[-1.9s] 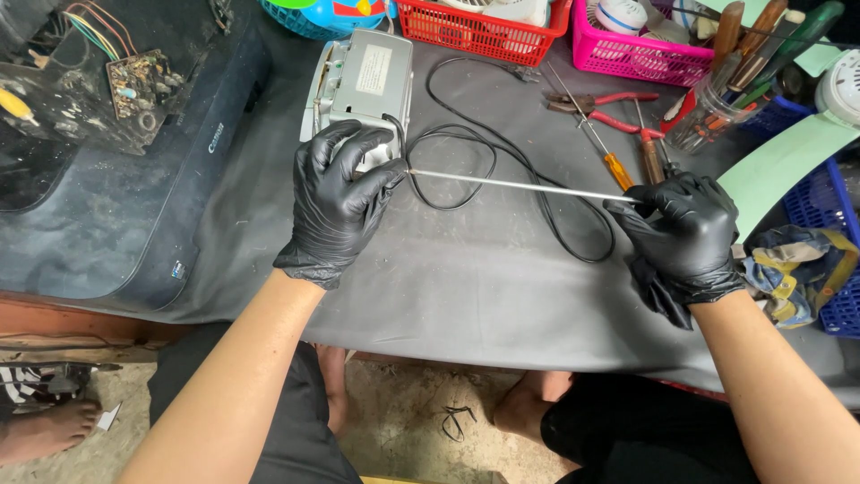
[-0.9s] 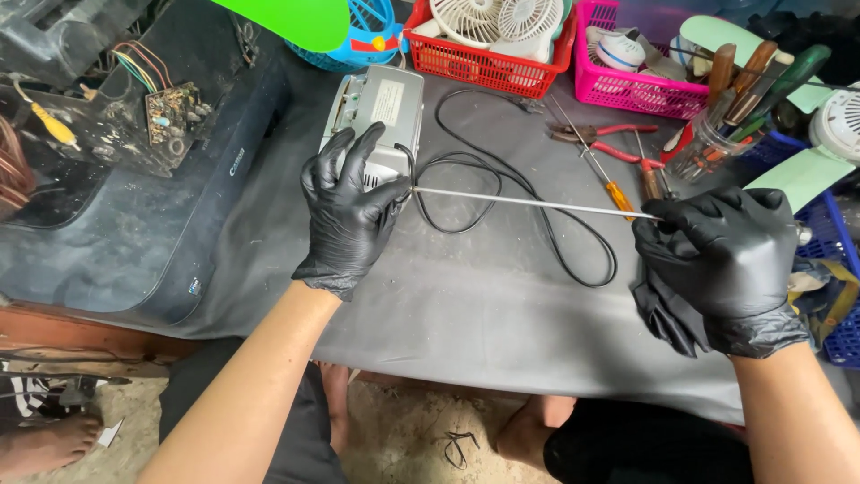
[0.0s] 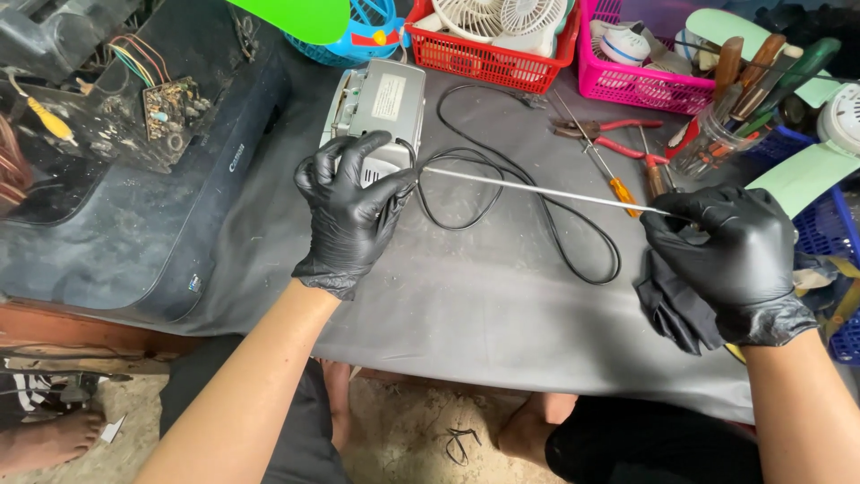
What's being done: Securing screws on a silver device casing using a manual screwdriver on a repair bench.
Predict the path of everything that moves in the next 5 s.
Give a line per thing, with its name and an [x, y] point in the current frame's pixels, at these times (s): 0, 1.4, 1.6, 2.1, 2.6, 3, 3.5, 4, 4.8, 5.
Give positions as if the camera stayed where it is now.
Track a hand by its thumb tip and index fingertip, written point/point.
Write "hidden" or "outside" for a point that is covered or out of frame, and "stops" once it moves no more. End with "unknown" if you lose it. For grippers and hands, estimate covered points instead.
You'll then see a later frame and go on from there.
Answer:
silver portable radio: [378, 114] [378, 114] [378, 114] [378, 114] [378, 114] [378, 114] [378, 114] [377, 135] [382, 129] [392, 126]
long screwdriver with clear handle: [585, 198] [575, 205] [574, 205] [575, 205] [578, 207] [572, 205] [560, 224] [581, 217] [594, 220] [586, 234]
left hand: [402, 179]/[424, 168] [405, 181]/[411, 185] [401, 181]/[412, 184] [400, 181]/[411, 186] [400, 189]/[419, 183] [401, 185]/[416, 177] [416, 194]/[426, 185] [379, 148]/[330, 116] [362, 147]/[355, 140] [377, 152]/[351, 128]
right hand: [667, 206]/[661, 210] [659, 208]/[664, 210] [656, 210]/[663, 207] [655, 210]/[663, 208] [657, 211]/[661, 208] [642, 207]/[645, 205] [615, 236]/[613, 234] [635, 231]/[639, 231] [661, 246]/[659, 240] [652, 257]/[655, 251]

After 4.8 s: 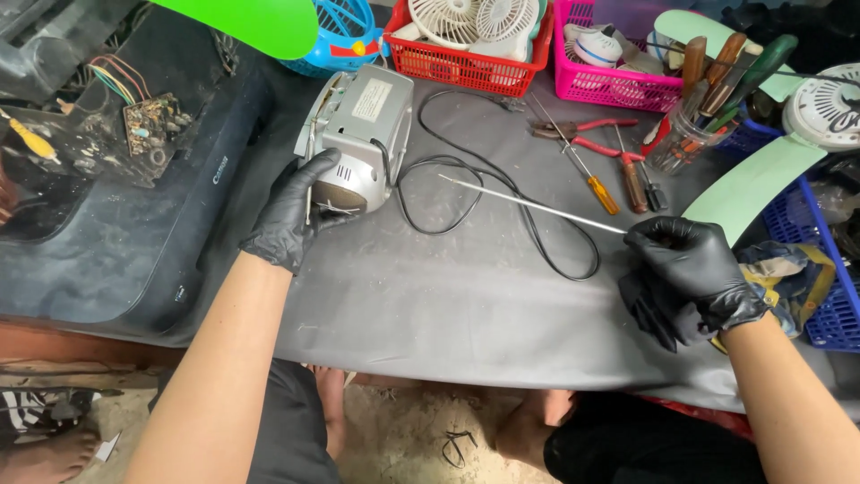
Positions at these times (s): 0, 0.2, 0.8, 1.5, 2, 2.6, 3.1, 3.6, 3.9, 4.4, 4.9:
silver portable radio: [357, 137] [367, 134] [381, 145] [366, 134] [367, 135] [369, 137] [370, 140] [370, 138] [374, 143] [382, 146] [385, 146]
long screwdriver with clear handle: [571, 218] [563, 232] [529, 248] [519, 235] [519, 236] [519, 234] [517, 234] [524, 234] [530, 236] [520, 249] [519, 273]
left hand: [337, 155]/[332, 149] [351, 160]/[327, 137] [385, 195]/[337, 140] [364, 178]/[315, 131] [368, 178]/[318, 133] [371, 180]/[322, 135] [374, 181]/[323, 137] [379, 181]/[325, 135] [387, 195]/[334, 141] [390, 207]/[342, 143] [394, 197]/[348, 139]
right hand: [635, 241]/[633, 235] [627, 252]/[630, 246] [587, 258]/[584, 259] [574, 250]/[573, 248] [576, 248]/[575, 246] [573, 246]/[572, 244] [564, 245]/[564, 246] [567, 240]/[570, 244] [562, 234]/[569, 236] [547, 256]/[549, 251] [551, 293]/[526, 269]

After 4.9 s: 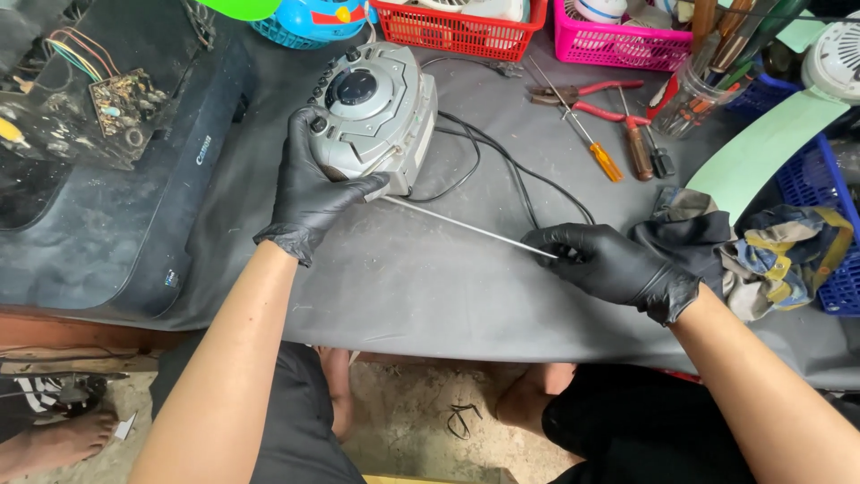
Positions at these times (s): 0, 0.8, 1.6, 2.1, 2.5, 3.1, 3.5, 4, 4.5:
silver portable radio: [372, 116] [374, 120] [377, 114] [356, 104] [348, 103] stops
long screwdriver with clear handle: [517, 245] [516, 248] [538, 225] [545, 196] [550, 189] [545, 185] stops
left hand: [384, 170]/[333, 110] [391, 174]/[333, 114] [394, 171]/[331, 109] [360, 154]/[302, 113] [350, 152]/[296, 97] [357, 161]/[298, 101] stops
right hand: [550, 265]/[524, 241] [523, 258]/[521, 249] [588, 257]/[586, 211] [649, 210]/[666, 188] [664, 210]/[700, 178] [679, 176]/[674, 184] [659, 184]/[658, 175] [665, 189]/[685, 152] [676, 190]/[693, 162]

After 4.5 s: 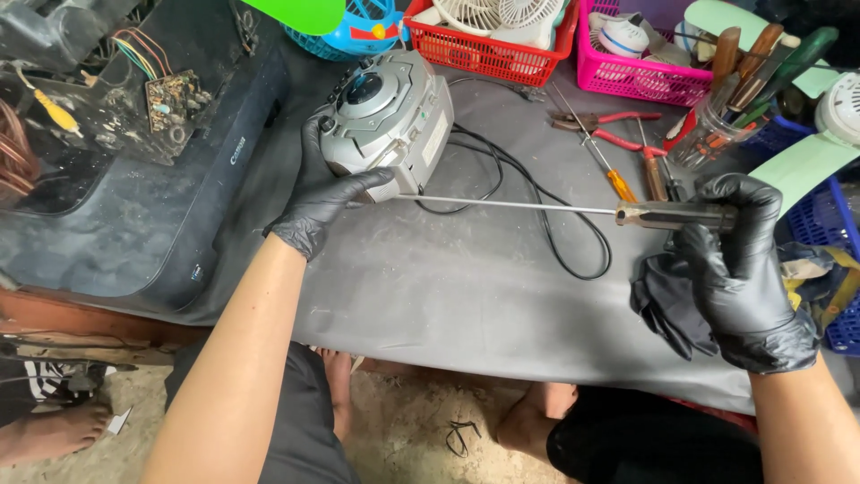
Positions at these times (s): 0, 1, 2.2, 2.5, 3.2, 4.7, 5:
right hand: [698, 223]/[716, 198] [681, 220]/[675, 223] [680, 229]/[690, 218] [698, 211]/[674, 215] [678, 227]/[692, 213] [681, 227]/[708, 201] [685, 215]/[677, 220]

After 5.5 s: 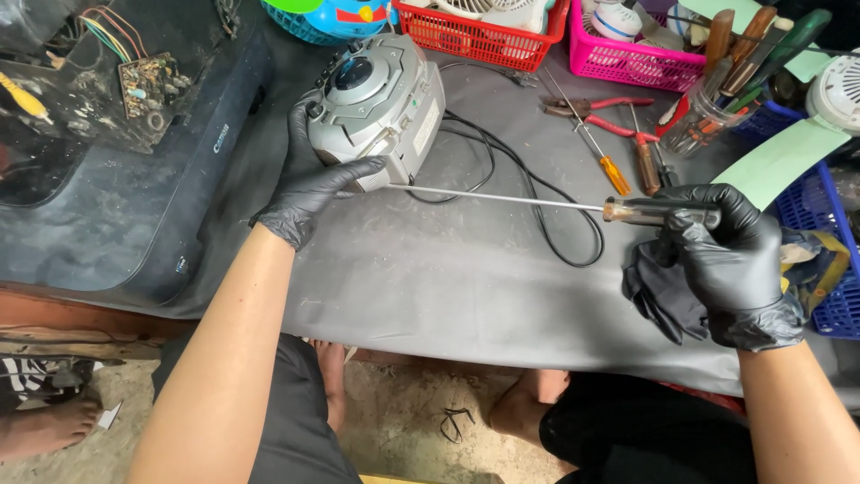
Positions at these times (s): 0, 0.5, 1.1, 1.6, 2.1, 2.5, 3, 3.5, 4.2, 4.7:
long screwdriver with clear handle: [555, 203] [556, 198] [556, 200] [552, 204] [546, 205] [546, 207] [544, 216] stops
right hand: [675, 208]/[671, 202] [685, 209]/[705, 200] [670, 221]/[674, 196] [657, 209]/[659, 215] [659, 212]/[652, 217] [650, 238]/[658, 214] [648, 226]/[649, 220] [650, 229]/[651, 211] [648, 236]/[643, 217] [645, 227]/[646, 247]

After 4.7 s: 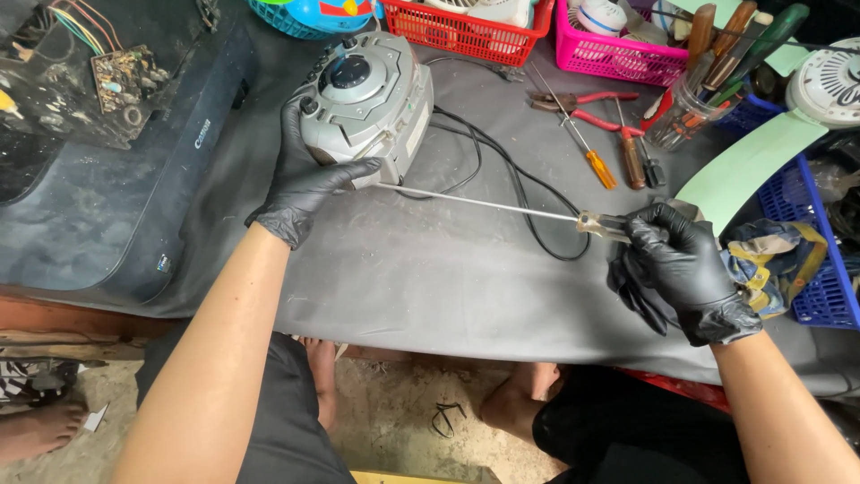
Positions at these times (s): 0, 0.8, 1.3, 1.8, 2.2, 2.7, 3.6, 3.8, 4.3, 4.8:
left hand: [376, 164]/[323, 97] [377, 163]/[320, 88] [318, 136]/[324, 91] [386, 187]/[305, 91] [373, 163]/[285, 96] stops
right hand: [630, 220]/[631, 239] [633, 235]/[641, 212] [619, 212]/[632, 247] [619, 232]/[621, 212] [634, 212]/[629, 223] [629, 216]/[637, 197] [631, 217]/[620, 200] [635, 206]/[632, 225] [650, 199]/[648, 192] [647, 208]/[633, 211]

